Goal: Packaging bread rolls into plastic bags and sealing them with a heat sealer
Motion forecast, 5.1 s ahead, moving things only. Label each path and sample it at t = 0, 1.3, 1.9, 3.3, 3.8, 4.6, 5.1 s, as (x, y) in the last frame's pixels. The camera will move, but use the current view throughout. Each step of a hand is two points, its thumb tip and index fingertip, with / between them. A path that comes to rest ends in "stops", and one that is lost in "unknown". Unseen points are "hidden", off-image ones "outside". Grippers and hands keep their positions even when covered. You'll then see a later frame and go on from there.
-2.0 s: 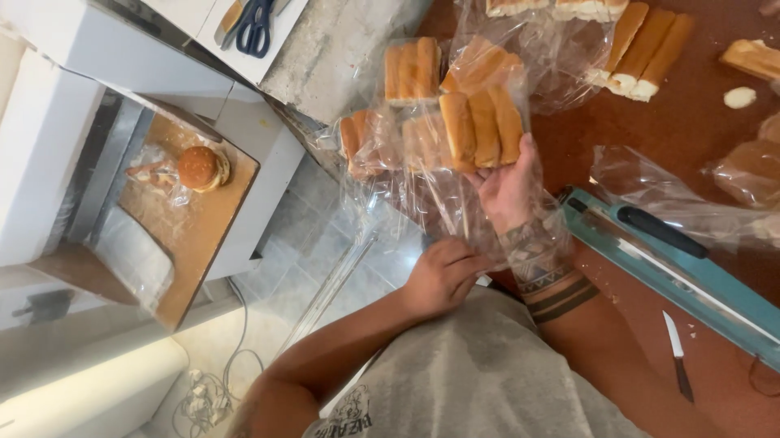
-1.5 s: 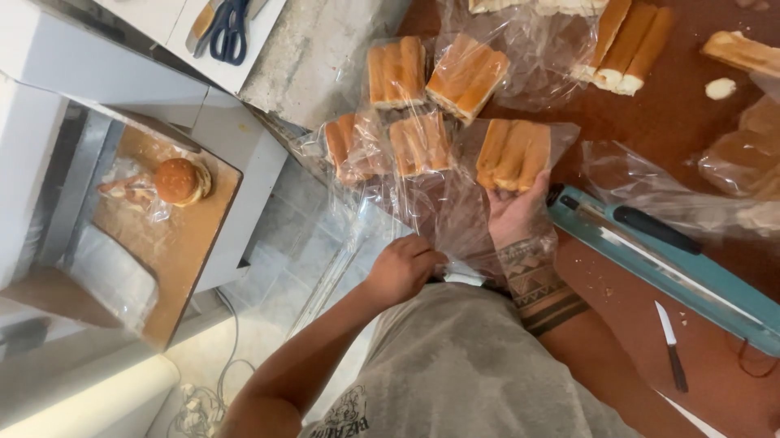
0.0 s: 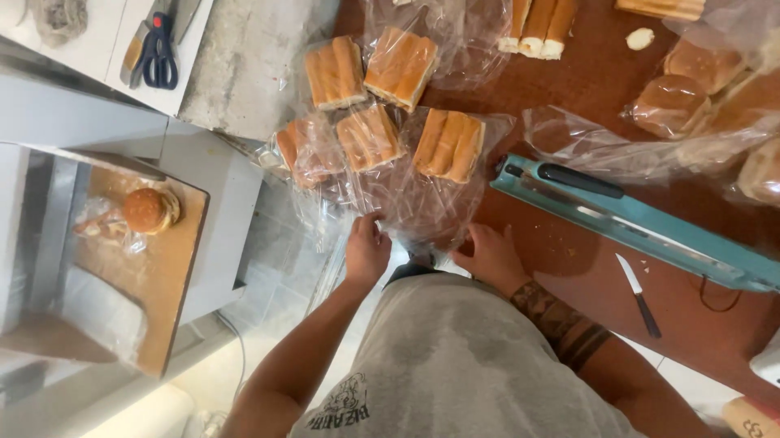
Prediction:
clear bag of golden bread rolls: (448, 146) (446, 143) (448, 243) outside outside outside (642, 396)
left hand: (383, 236)/(381, 219) (423, 139)/(421, 142) (406, 231)/(402, 218) (445, 425)/(434, 429) outside (471, 399)/(460, 389) (516, 302)/(506, 304)
right hand: (451, 252)/(466, 234) (469, 207)/(481, 192) (498, 252)/(427, 202) outside outside outside/(692, 427) (642, 389)/(631, 340)

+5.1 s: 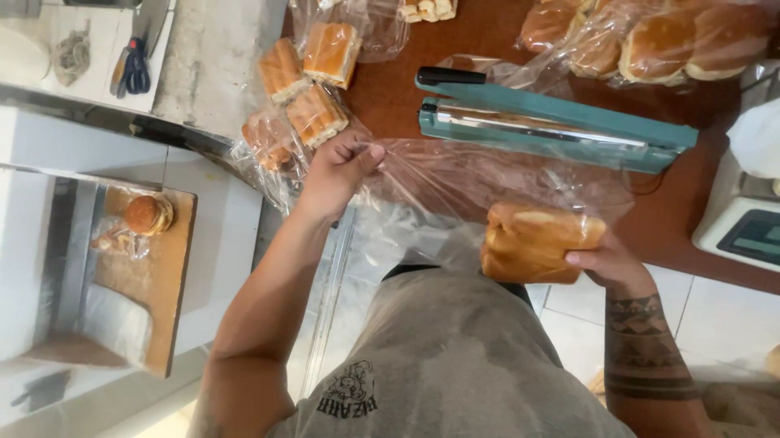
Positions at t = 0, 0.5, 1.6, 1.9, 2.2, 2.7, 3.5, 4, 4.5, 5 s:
clear bag of golden bread rolls: (539, 241) (536, 251) (506, 240) (504, 232) (506, 244) (509, 202) (542, 170) (556, 166) (561, 162) (570, 159)
empty clear plastic bag: (494, 73) (494, 73) (508, 97) outside outside stops
left hand: (380, 149)/(377, 156) (423, 168)/(414, 172) (548, 77)/(558, 40) outside (442, 46)/(448, 36) (525, 69)/(526, 54) (620, 44)/(615, 41) (612, 35)/(616, 38) (617, 40)/(606, 32) (471, 101)/(494, 67)
right hand: (565, 258)/(552, 222) (557, 266)/(555, 238) (514, 256)/(531, 225) (514, 244)/(521, 214) (522, 259)/(534, 238) (519, 212)/(534, 194) (546, 193)/(551, 183) (560, 184)/(566, 173) (578, 176)/(574, 168) (588, 162)/(585, 166)

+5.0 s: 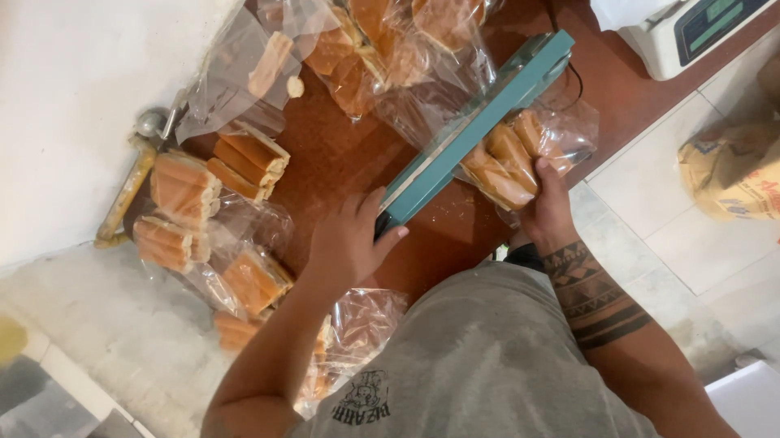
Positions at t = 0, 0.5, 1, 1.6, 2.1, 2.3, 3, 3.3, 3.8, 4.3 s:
teal heat sealer: (469, 134) (469, 132) (471, 132) (472, 133) (466, 132) (466, 134) (463, 141) (462, 141) (465, 141) (458, 149)
left hand: (401, 231)/(381, 189) (398, 223)/(385, 203) (399, 220)/(390, 199) (395, 213)/(385, 195) (394, 212)/(377, 197) (395, 214)/(377, 202) (393, 215)/(375, 205) (394, 215)/(375, 204) (394, 214)/(377, 203) (368, 196)/(372, 182)

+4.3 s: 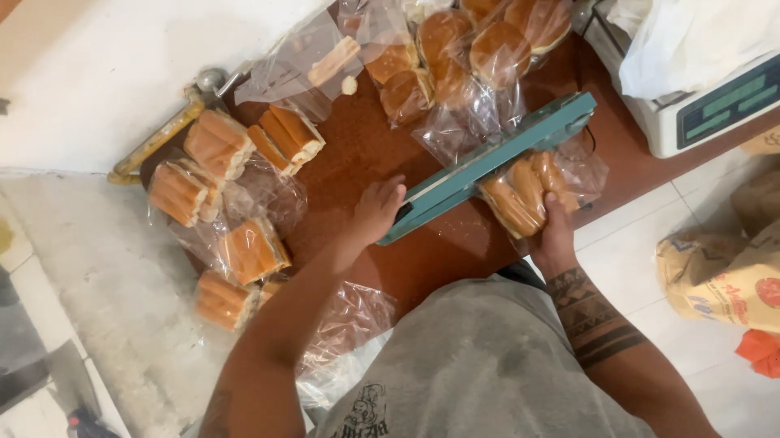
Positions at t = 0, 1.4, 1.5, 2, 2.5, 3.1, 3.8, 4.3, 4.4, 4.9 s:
clear bag of golden bread rolls: (528, 191) (556, 271) (557, 285) (578, 288) (575, 269) (566, 227) (545, 182) (541, 181) stops
left hand: (400, 183)/(402, 179) (425, 288)/(425, 271) (506, 273)/(492, 211) (597, 262)/(596, 269) (516, 222)/(521, 251) (476, 216)/(478, 218) (478, 263)/(484, 251) (408, 195)/(394, 188) stops
right hand: (551, 186)/(544, 183) (568, 296)/(563, 236) (575, 306)/(566, 233) (658, 260)/(570, 223) (592, 272)/(575, 240) (586, 227)/(589, 215) (556, 179)/(572, 175) (550, 181)/(569, 174) stops

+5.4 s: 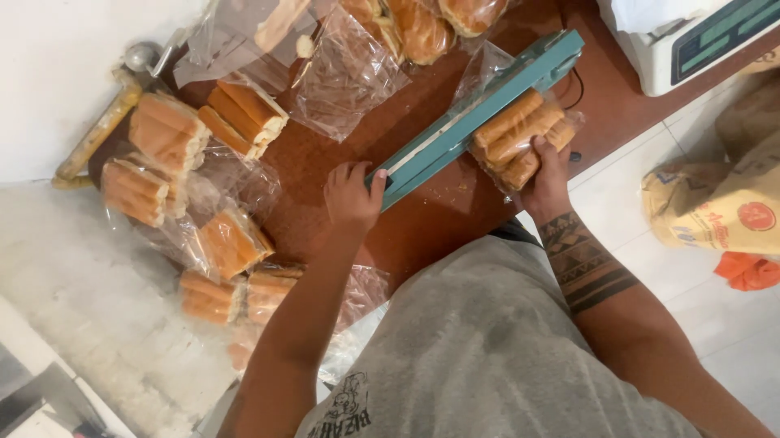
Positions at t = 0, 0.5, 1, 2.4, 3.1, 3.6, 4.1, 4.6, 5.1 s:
clear bag of golden bread rolls: (522, 139) (522, 139) (522, 138) (526, 147) (556, 204) (575, 198) (574, 198) (331, 325) (303, 218)
small clear plastic offcut: (483, 71) (483, 71) (483, 71) (483, 71) (483, 71) (407, 92) (360, 159) stops
left hand: (385, 174)/(368, 165) (384, 173)/(368, 168) (383, 173)/(368, 170) (384, 171)/(372, 170) (445, 89)/(436, 76) (398, 79)/(396, 89) (298, 137)/(281, 119) (341, 349)/(321, 284) (287, 230)/(292, 215)
right hand: (534, 134)/(554, 122) (538, 131)/(556, 118) (538, 131)/(558, 119) (536, 144)/(556, 130) (567, 209)/(590, 191) (597, 208)/(608, 190) (602, 216)/(599, 162) (384, 329)/(346, 243) (439, 293)/(425, 248)

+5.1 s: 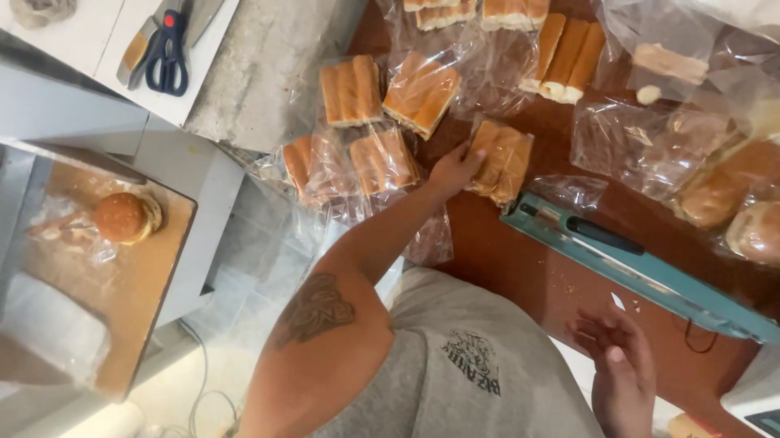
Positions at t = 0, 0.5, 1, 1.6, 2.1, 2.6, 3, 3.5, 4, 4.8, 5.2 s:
clear bag of golden bread rolls: (384, 162) (384, 162) (385, 159) (427, 231) (545, 400) outside outside outside outside outside (674, 435)
left hand: (482, 150)/(475, 143) (375, 261)/(352, 251) (375, 264)/(372, 267) (410, 245)/(397, 260) outside outside outside outside outside (721, 410)/(728, 344) (678, 395)/(661, 291)
right hand: (612, 349)/(608, 307) (487, 260)/(490, 255) (436, 255)/(438, 258) (491, 299)/(492, 295) (525, 340)/(541, 311) (761, 421)/(706, 356) outside outside outside (681, 423)/(669, 382) (677, 425)/(678, 390)

